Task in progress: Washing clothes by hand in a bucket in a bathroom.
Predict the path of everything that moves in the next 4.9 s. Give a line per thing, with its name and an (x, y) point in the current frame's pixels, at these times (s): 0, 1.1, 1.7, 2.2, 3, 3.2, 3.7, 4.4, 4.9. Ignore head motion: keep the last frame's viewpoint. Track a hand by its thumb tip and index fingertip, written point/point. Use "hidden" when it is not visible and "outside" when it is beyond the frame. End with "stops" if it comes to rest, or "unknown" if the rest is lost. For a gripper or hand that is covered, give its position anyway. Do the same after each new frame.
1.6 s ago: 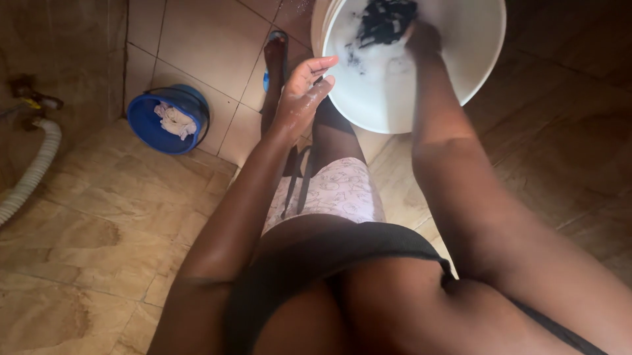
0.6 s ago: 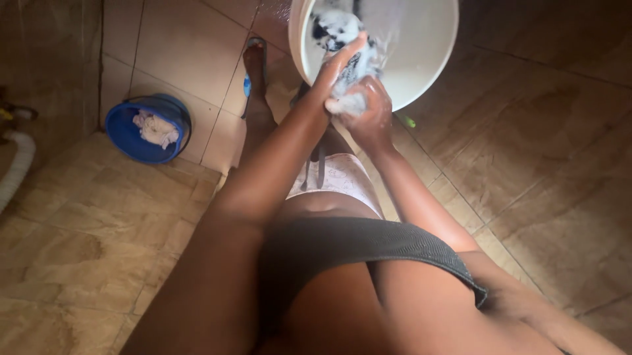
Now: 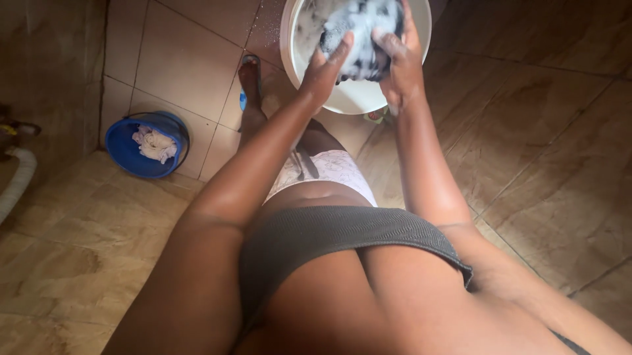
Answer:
black and white patterned garment: (362, 41) (356, 49) (354, 50) (373, 52) (377, 40) (382, 43) (378, 51) (370, 57) (395, 54)
left hand: (350, 38)/(347, 29) (344, 23)/(353, 26) (342, 28)/(338, 35) (382, 11)/(385, 27) outside (361, 6)/(373, 2) (364, 19)/(379, 32) (365, 31)/(376, 49) (389, 89)/(372, 47)
right hand: (378, 33)/outside (355, 35)/(364, 26) (372, 39)/(384, 51) (395, 39)/(392, 49) (372, 47)/(401, 10) (345, 51)/(364, 28) (389, 12)/(395, 9) (381, 46)/(386, 53) (419, 29)/(418, 10)

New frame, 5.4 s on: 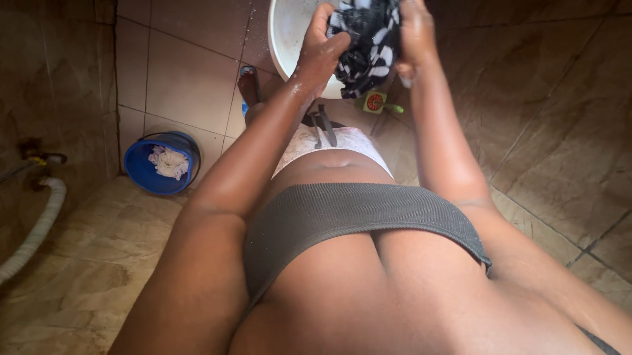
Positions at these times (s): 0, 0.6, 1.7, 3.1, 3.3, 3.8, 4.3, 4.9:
black and white patterned garment: (367, 44) (335, 42) (316, 40) (319, 50) (310, 47) (311, 58) (303, 53) (294, 47)
left hand: (349, 38)/(348, 8) (320, 18)/(341, 17) (289, 42)/(291, 38) (316, 49)/(313, 56) (295, 40)/(308, 38) (308, 38)/(322, 44) (283, 35)/(286, 27) (295, 46)/(289, 51)
right hand: outside (327, 47)/(331, 34) (335, 29)/(347, 21) (353, 14)/(334, 2) (299, 63)/(308, 47) (305, 46)/(310, 43) unknown

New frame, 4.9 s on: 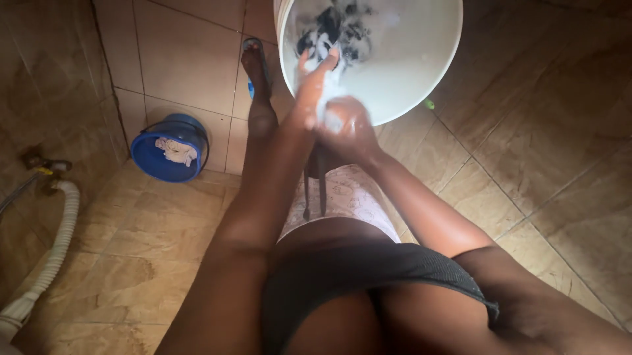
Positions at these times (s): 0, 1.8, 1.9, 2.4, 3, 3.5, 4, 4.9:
black and white patterned garment: (328, 57) (348, 67) (355, 66) (340, 73) (341, 31) (332, 60) (349, 77) (335, 70)
left hand: (327, 51)/(318, 49) (338, 39)/(333, 34) (328, 43)/(335, 45) (325, 47)/(339, 51) (317, 55)/(315, 41) (332, 59)/(328, 63) (336, 47)/(335, 50) (332, 51)/(336, 60)
right hand: (316, 118)/(329, 113) (319, 117)/(338, 125) (349, 82)/(359, 83) (347, 61)/(349, 55) (365, 23)/(368, 18) (334, 117)/(339, 114) (338, 82)/(349, 88) (314, 125)/(322, 117)

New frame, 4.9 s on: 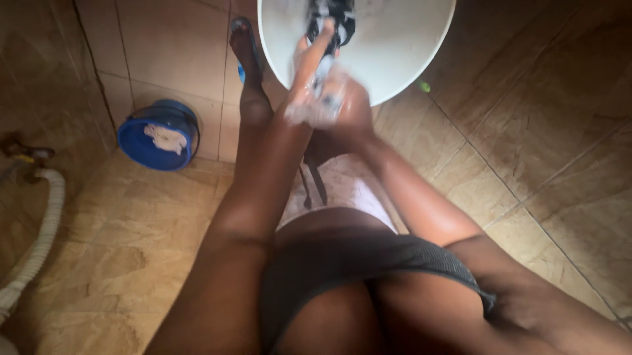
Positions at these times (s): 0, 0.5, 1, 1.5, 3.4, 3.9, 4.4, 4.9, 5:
black and white patterned garment: (330, 44) (359, 49) outside outside (334, 9) (301, 19) (343, 48) (317, 32) (325, 31)
left hand: (327, 24)/(332, 35) (343, 41)/(342, 28) (309, 17)/outside (301, 18)/(300, 11) (333, 31)/(316, 4) (297, 23)/(299, 28) (318, 26)/(356, 38) (316, 21)/(318, 14) (308, 34)/(326, 30)
right hand: (308, 105)/(317, 96) outside outside (323, 4)/outside outside (313, 67)/(312, 48) (362, 0)/outside (286, 84)/(283, 71) (297, 67)/(304, 52)

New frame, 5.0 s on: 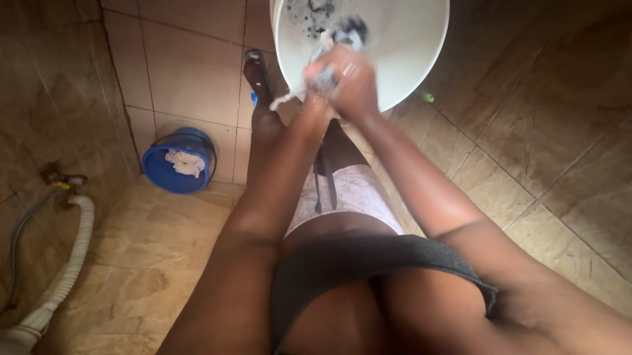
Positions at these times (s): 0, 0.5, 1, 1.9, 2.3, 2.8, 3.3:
black and white patterned garment: (338, 47) (337, 65) (341, 31) (357, 71) (354, 57) (335, 67) (337, 69)
left hand: (321, 54)/(337, 49) (326, 52)/(343, 58) (317, 37)/(305, 23) (338, 69)/(349, 67) (349, 83)/(339, 75) (328, 29)/(337, 32) (334, 31)/(354, 47)
right hand: (315, 79)/(321, 65) (319, 77)/(324, 71) (359, 16)/(365, 10) (368, 63)/(366, 67) (384, 54)/(373, 17) (329, 109)/(325, 107) (311, 92)/(327, 81)

